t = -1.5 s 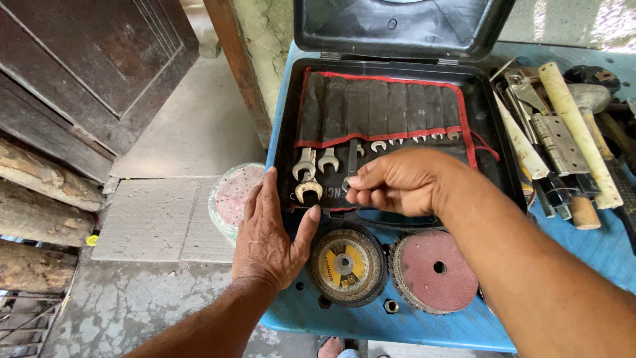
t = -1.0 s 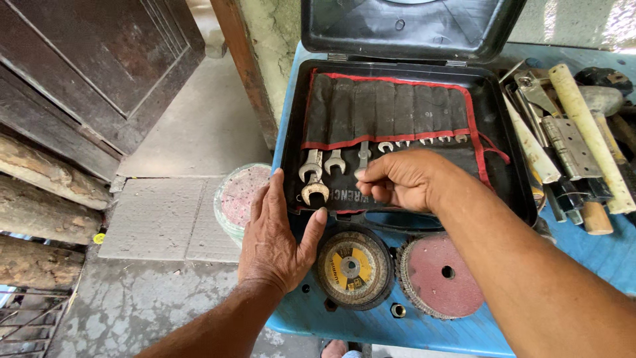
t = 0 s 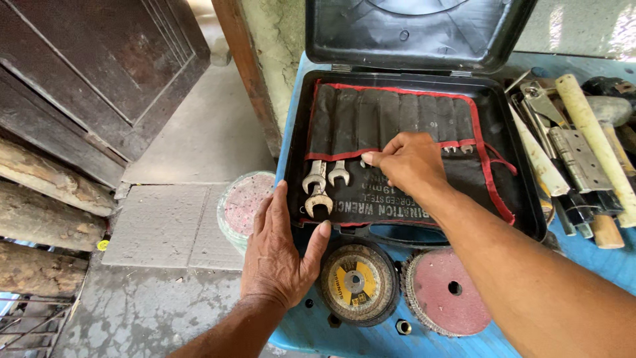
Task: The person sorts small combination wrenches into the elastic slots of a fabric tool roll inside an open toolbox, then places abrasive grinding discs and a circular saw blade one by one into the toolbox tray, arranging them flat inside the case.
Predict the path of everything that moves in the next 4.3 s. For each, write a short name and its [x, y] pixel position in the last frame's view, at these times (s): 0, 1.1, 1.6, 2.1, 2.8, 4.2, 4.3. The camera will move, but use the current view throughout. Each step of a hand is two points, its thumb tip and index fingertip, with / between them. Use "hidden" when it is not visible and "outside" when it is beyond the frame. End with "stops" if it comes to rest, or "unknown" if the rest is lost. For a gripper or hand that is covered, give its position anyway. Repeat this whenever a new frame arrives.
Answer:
small brown abrasive disc: hidden hidden [547, 302] [547, 302] [539, 310] [456, 107] [458, 105]
right hand: [365, 158]/[384, 162] [432, 215]/[438, 202] [505, 237]/[518, 233] [507, 274]/[537, 254] [515, 341]/[550, 278] [437, 121]/[477, 103] [437, 118]/[474, 100]

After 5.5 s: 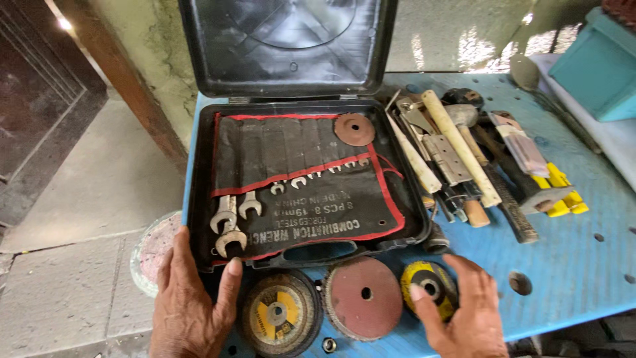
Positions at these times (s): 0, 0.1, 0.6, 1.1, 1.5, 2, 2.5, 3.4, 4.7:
small yellow grinding disc: [429, 288] [429, 288] [433, 300] [456, 307] [459, 301] [381, 179] [367, 158] [379, 170] [379, 170]
reddish sanding disc: [365, 295] [365, 295] [365, 295] [365, 295] [365, 295] [365, 295] [365, 295] [368, 300] [423, 264]
left hand: [237, 265]/[178, 231] [237, 266]/[178, 227] [230, 254]/[179, 225] [234, 262]/[176, 227] [240, 259]/[180, 226] [241, 257]/[182, 227] [245, 256]/[185, 222] [237, 260]/[176, 228] [236, 257]/[177, 226]
right hand: [419, 292]/[453, 255] [412, 303]/[446, 261] [414, 316]/[438, 268] [429, 321]/[457, 275] [431, 314]/[462, 272] [362, 195]/[387, 165] [356, 176]/[380, 155] [363, 343]/[394, 271] [451, 287]/[415, 279]

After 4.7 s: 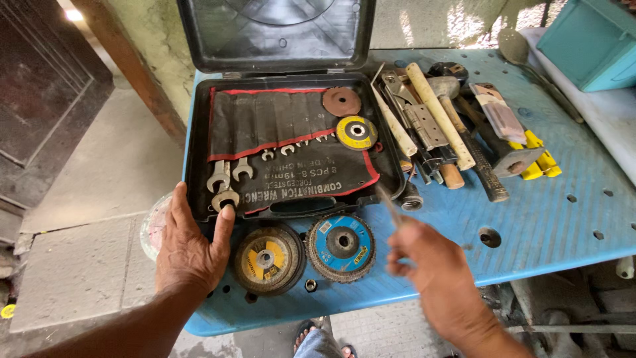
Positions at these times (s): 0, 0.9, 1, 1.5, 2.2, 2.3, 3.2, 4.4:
reddish sanding disc: [391, 209] [387, 197] [371, 176] [360, 168] [358, 177] [359, 178] [362, 173] [362, 173]
blue flap disc: [342, 244] [342, 244] [342, 244] [342, 244] [342, 244] [342, 244] [342, 245] [334, 173]
right hand: [409, 222]/[389, 227] [414, 201]/[375, 199] [374, 198]/[380, 195] [339, 191]/[387, 163] [355, 198]/[364, 177] [356, 199]/[365, 178] [332, 278]/[371, 215] [319, 204]/[359, 161]

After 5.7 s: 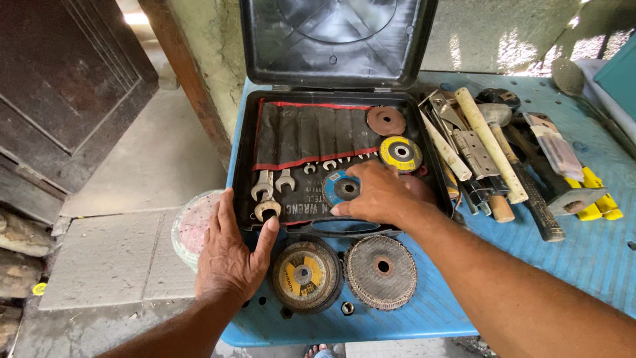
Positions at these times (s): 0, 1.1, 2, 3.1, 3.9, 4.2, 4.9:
grey mesh cutting disc: [382, 268] [379, 265] [383, 265] [375, 162] [354, 144] stops
right hand: [337, 215]/[351, 173] [361, 299]/[405, 234] [367, 298]/[406, 237] [361, 183]/[394, 142] [343, 163]/[372, 138] [350, 181]/[371, 158] [412, 268]/[437, 234]

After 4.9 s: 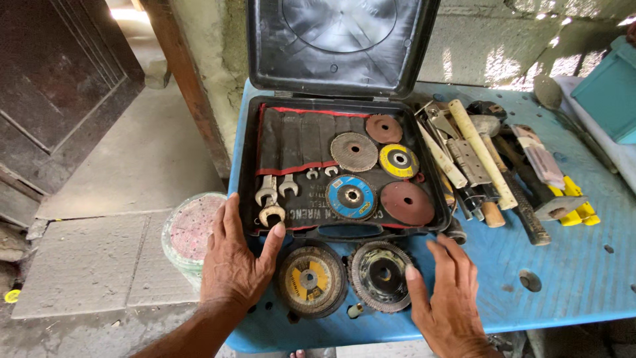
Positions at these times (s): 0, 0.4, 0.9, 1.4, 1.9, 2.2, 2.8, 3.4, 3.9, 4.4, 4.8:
silver and black cutting blade: [384, 274] [384, 274] [383, 280] [386, 279] [386, 279] [385, 278] [385, 282] [391, 281] [393, 278] [394, 283] [374, 237]
left hand: [281, 229]/[229, 194] [275, 249]/[220, 206] [385, 323]/[367, 260] [399, 321]/[366, 251] [399, 325]/[370, 254] [399, 324]/[380, 264] [399, 323]/[379, 269] [401, 324]/[384, 279] [401, 321]/[386, 274] [401, 325]/[386, 278] [391, 327]/[365, 276]
right hand: [409, 273]/[432, 241] [411, 268]/[422, 249] [415, 270]/[424, 254] [419, 269]/[428, 256] stops

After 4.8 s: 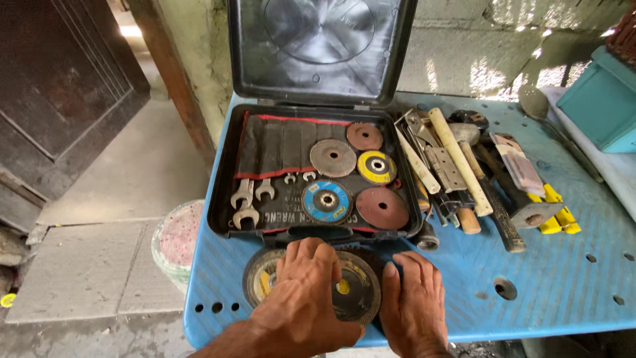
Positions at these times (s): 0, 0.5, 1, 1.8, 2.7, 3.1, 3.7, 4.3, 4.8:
silver and black cutting blade: [343, 239] [322, 186] [328, 149] [332, 130] [328, 134] stops
left hand: [351, 326]/[329, 276] [335, 212]/[303, 178] [337, 164]/[307, 136] [348, 145]/[323, 123] [348, 202]/[332, 169] [359, 293]/[349, 262] [364, 332]/[337, 263] [360, 336]/[342, 271] [364, 336]/[340, 280]
right hand: [390, 270]/[398, 256] [383, 258]/[393, 247] [378, 262]/[392, 251] [375, 263]/[391, 251] [380, 250]/[388, 248] [384, 251]/[392, 245] [395, 262]/[414, 228] [384, 267]/[400, 224] [385, 265]/[398, 222]

